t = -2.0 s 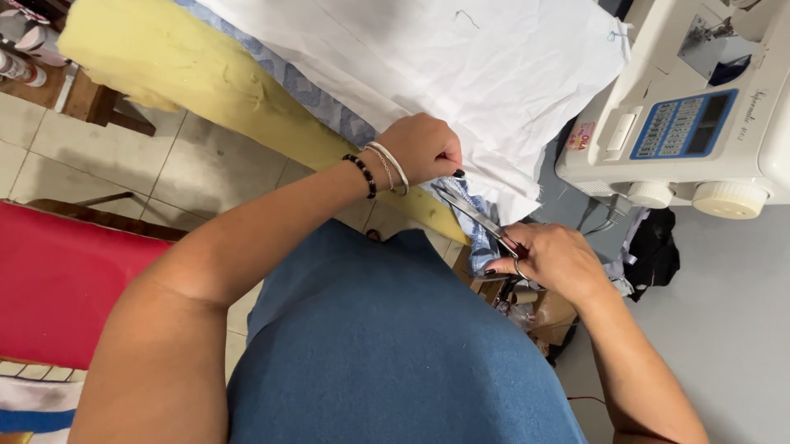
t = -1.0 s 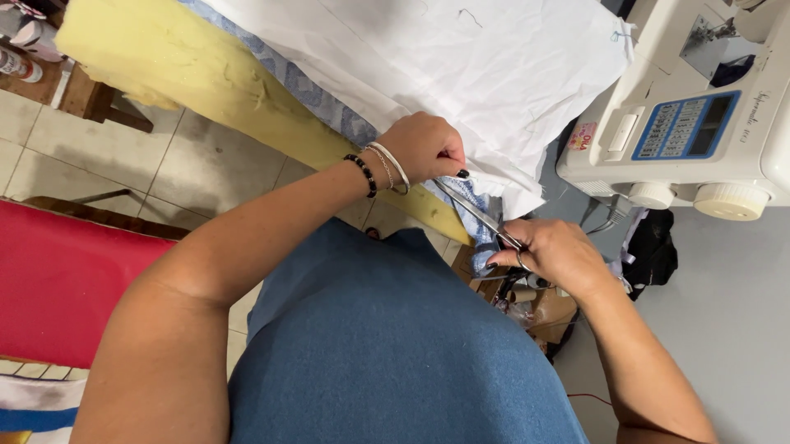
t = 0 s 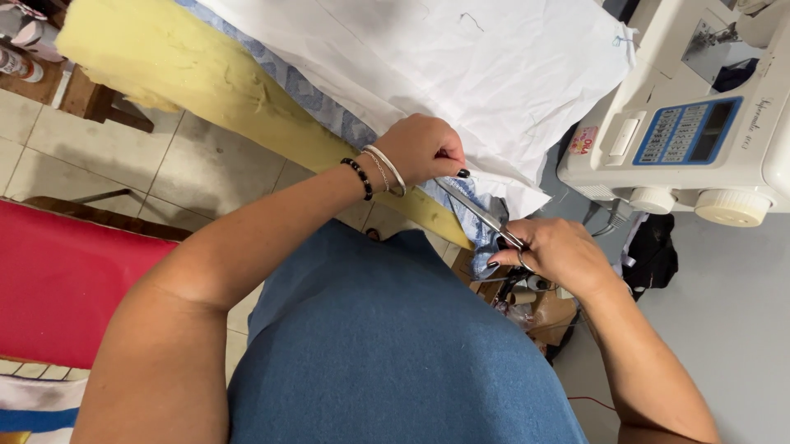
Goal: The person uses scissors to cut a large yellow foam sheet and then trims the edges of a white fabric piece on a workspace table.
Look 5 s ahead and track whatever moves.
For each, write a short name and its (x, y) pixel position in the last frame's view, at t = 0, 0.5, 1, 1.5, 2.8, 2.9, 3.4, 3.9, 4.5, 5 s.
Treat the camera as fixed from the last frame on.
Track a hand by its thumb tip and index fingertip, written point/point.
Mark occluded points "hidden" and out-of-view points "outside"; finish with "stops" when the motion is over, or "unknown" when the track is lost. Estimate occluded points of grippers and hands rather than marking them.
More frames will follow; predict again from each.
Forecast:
metal scissors: (492, 223) (490, 220) (488, 225) (548, 216) (444, 76) (391, 85) (391, 85) (384, 82) (473, 56) (450, 230)
white fabric piece: (469, 70) (469, 70) (470, 69) (426, 49) (426, 49) (426, 49) (393, 37) (397, 41) outside outside
blue patterned fabric: (354, 128) (354, 128) (354, 128) (354, 128) (353, 152) (350, 148) (331, 159) (334, 145) (281, 34) (281, 34)
left hand: (457, 169)/(452, 171) (458, 172)/(453, 173) (460, 161)/(454, 164) (423, 190)/(399, 197) (414, 180)/(405, 190) (410, 179)/(405, 189) (401, 194)/(400, 200) (397, 196)/(389, 188) (414, 153)/(408, 162) (423, 157)/(414, 165)
right hand: (495, 262)/(515, 255) (486, 259)/(511, 252) (486, 263)/(506, 249) (496, 262)/(501, 235) (471, 135)/(471, 100) (437, 194)/(434, 137) (409, 161)/(400, 140) (412, 146)/(415, 113) (473, 143)/(495, 134) (439, 284)/(478, 285)

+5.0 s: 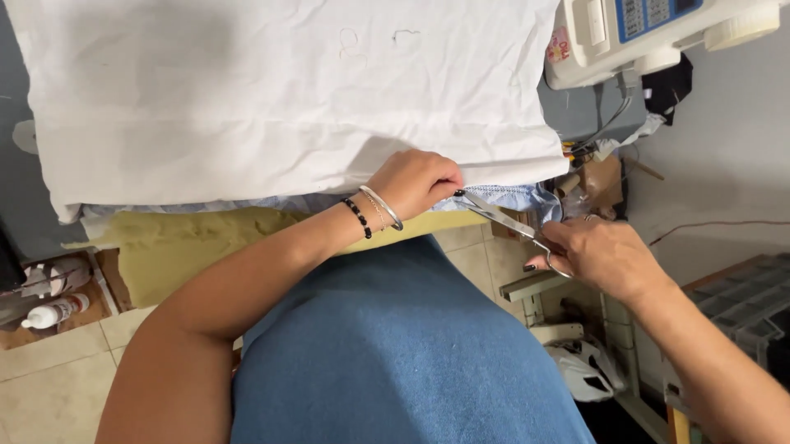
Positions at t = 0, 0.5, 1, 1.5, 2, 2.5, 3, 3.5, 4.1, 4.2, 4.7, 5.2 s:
metal scissors: (521, 228) (517, 221) (514, 220) (510, 222) (508, 218) (514, 211) (505, 218) (501, 218) (495, 218) (493, 216) (490, 217) (482, 215)
white fabric piece: (290, 86) (294, 88) (300, 87) (303, 86) (312, 82) (316, 78) (311, 79) (308, 79) (306, 70) stops
left hand: (455, 184)/(452, 194) (457, 183)/(448, 197) (459, 184)/(450, 192) (458, 180)/(448, 186) (453, 178)/(450, 185) (437, 193)/(415, 202) (440, 186)/(432, 197) (441, 185)/(433, 192) (442, 183)/(437, 189) (442, 184)/(437, 190) (439, 179)/(438, 179) (432, 182)/(430, 181)
right hand: (533, 266)/(563, 244) (535, 249)/(561, 230) (529, 255)/(553, 228) (525, 259)/(540, 223) (522, 256)/(544, 224) (523, 252)/(545, 226) (516, 252)/(544, 235) (513, 252)/(540, 235) (509, 253)/(534, 235) (506, 252)/(527, 232) (500, 250)/(526, 241) (493, 249)/(516, 235)

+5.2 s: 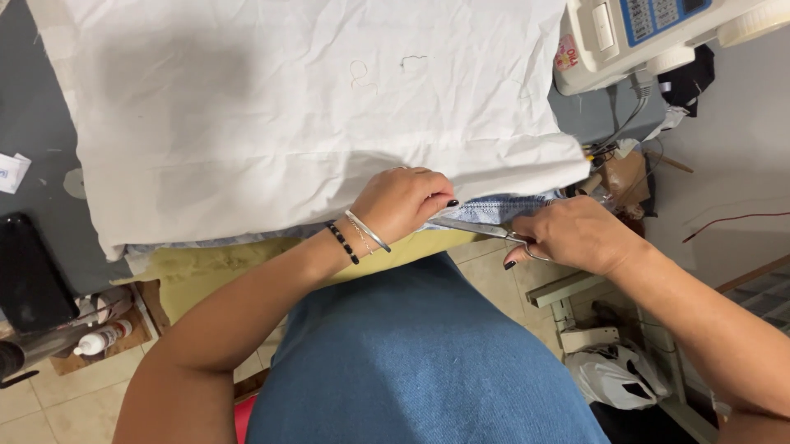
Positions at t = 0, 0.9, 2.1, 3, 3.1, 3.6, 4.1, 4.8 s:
metal scissors: (496, 231) (491, 234) (492, 229) (440, 210) (440, 206) (416, 194) (406, 179) (508, 191)
white fabric piece: (315, 107) (309, 136) (303, 137) (297, 121) (311, 124) (370, 122) (363, 126) (352, 135)
blue patterned fabric: (306, 229) (306, 229) (306, 229) (342, 232) (367, 229) (409, 218) (414, 214) (429, 211)
left hand: (446, 200)/(443, 199) (425, 208)/(417, 207) (417, 202)/(414, 204) (431, 242)/(423, 236) (441, 237)/(430, 232) (449, 224)/(442, 226) (448, 229)/(443, 232) (412, 216)/(413, 221)
right hand: (511, 262)/(534, 247) (514, 263)/(536, 242) (509, 258)/(534, 243) (459, 216)/(452, 205) (458, 215)/(449, 205) (441, 205)/(436, 192) (428, 178)/(416, 169) (541, 214)/(550, 195)

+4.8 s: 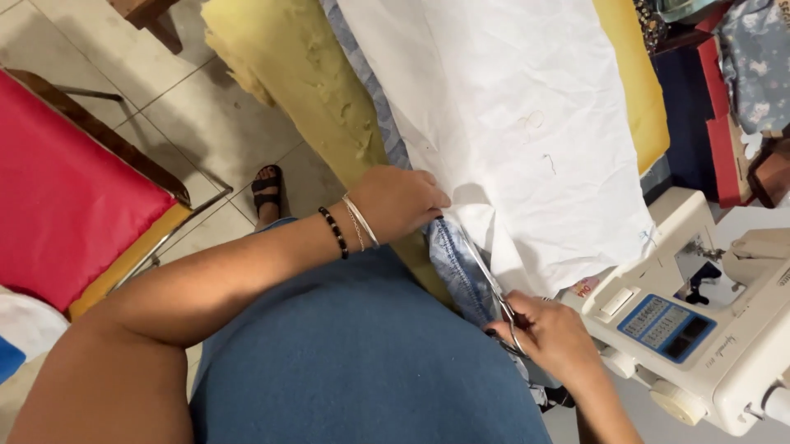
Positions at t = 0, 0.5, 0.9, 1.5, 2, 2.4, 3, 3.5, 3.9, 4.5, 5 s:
metal scissors: (494, 286) (475, 277) (475, 277) (475, 279) (472, 285) (470, 261) (466, 260) (424, 191) (439, 173) (439, 159) (497, 175)
white fabric piece: (500, 123) (500, 119) (497, 117) (496, 116) (497, 112) (494, 106) (490, 100) (487, 94) stops
blue patterned fabric: (444, 237) (444, 237) (444, 237) (444, 237) (444, 237) (444, 237) (444, 237) (419, 200) (415, 184) (416, 189) (411, 173)
left hand: (441, 211)/(433, 215) (442, 205)/(434, 212) (444, 202)/(438, 204) (447, 196)/(435, 198) (450, 184)/(438, 186) (453, 185)/(443, 187) (443, 175)/(438, 178) (418, 209)/(405, 210) (418, 206)/(411, 204) (415, 207)/(411, 207) (409, 185)/(397, 185)
right hand: (494, 323)/(507, 323) (469, 314)/(489, 314) (470, 311)/(492, 314) (464, 310)/(491, 314) (467, 320)/(488, 320) (460, 296)/(489, 301) (453, 294)/(480, 301) (440, 224)/(445, 195) (435, 207)/(437, 204) (443, 190)/(444, 176) (473, 217)/(492, 209)

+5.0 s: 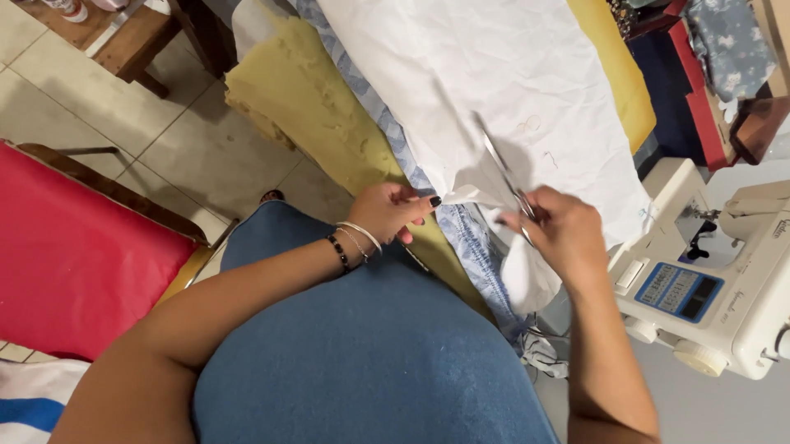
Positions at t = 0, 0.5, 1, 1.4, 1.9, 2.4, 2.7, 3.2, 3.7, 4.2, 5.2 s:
metal scissors: (511, 183) (491, 262) (488, 261) (488, 260) (474, 215) (474, 139) (517, 144) (475, 251) (471, 243) (465, 197) (465, 230)
white fabric piece: (491, 111) (489, 112) (485, 112) (487, 114) (487, 111) (489, 102) (489, 97) (482, 103) (481, 99) (480, 96) (469, 81)
blue patterned fabric: (426, 189) (423, 189) (420, 189) (419, 191) (424, 199) (426, 195) (427, 193) (421, 199) (420, 197) (418, 190) (408, 171)
left hand: (434, 204)/(418, 204) (426, 205)/(421, 208) (430, 206)/(423, 213) (430, 208)/(420, 217) (434, 220)/(423, 223) (429, 219)/(421, 218) (426, 217)/(418, 212) (416, 189)/(408, 194) (416, 188)/(407, 195) (415, 196)/(403, 202) (411, 157)/(392, 171)
right hand: (495, 223)/(511, 213) (492, 300)/(521, 300) (488, 295)/(513, 295) (493, 293)/(516, 288) (468, 247)/(472, 212) (466, 171)/(471, 164) (499, 184)/(515, 178) (475, 284)/(504, 290) (470, 277)/(496, 278) (458, 219)/(458, 188) (468, 273)/(494, 272)

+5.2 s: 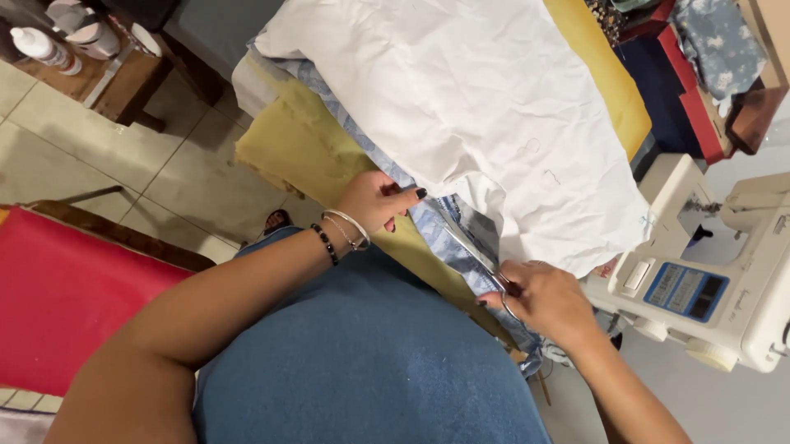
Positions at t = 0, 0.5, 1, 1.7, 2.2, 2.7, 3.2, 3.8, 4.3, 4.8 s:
metal scissors: (478, 255) (468, 249) (457, 192) (456, 133) (471, 242) (467, 241) (432, 189) (475, 201) (460, 237) (457, 234)
white fabric piece: (472, 117) (471, 112) (485, 117) (477, 95) (465, 88) (459, 86) stops
blue patterned fabric: (420, 210) (418, 206) (428, 210) (418, 202) (415, 197) (413, 196) (414, 199) (407, 193) (404, 190) (402, 188)
left hand: (421, 194)/(402, 206) (417, 190)/(401, 201) (419, 200)/(399, 211) (412, 197)/(394, 210) (414, 182)/(396, 193) (412, 181)/(397, 192) (417, 193)/(390, 206) (406, 183)/(380, 200) (398, 169)/(374, 195) (399, 168)/(375, 196)
right hand: (485, 299)/(510, 295) (466, 281)/(494, 283) (471, 227)/(461, 189) (459, 178)/(471, 169) (468, 275)/(496, 278) (468, 270)/(494, 273) (438, 200)/(435, 171) (456, 234)/(473, 221) (457, 265)/(485, 269) (458, 263)/(484, 262)

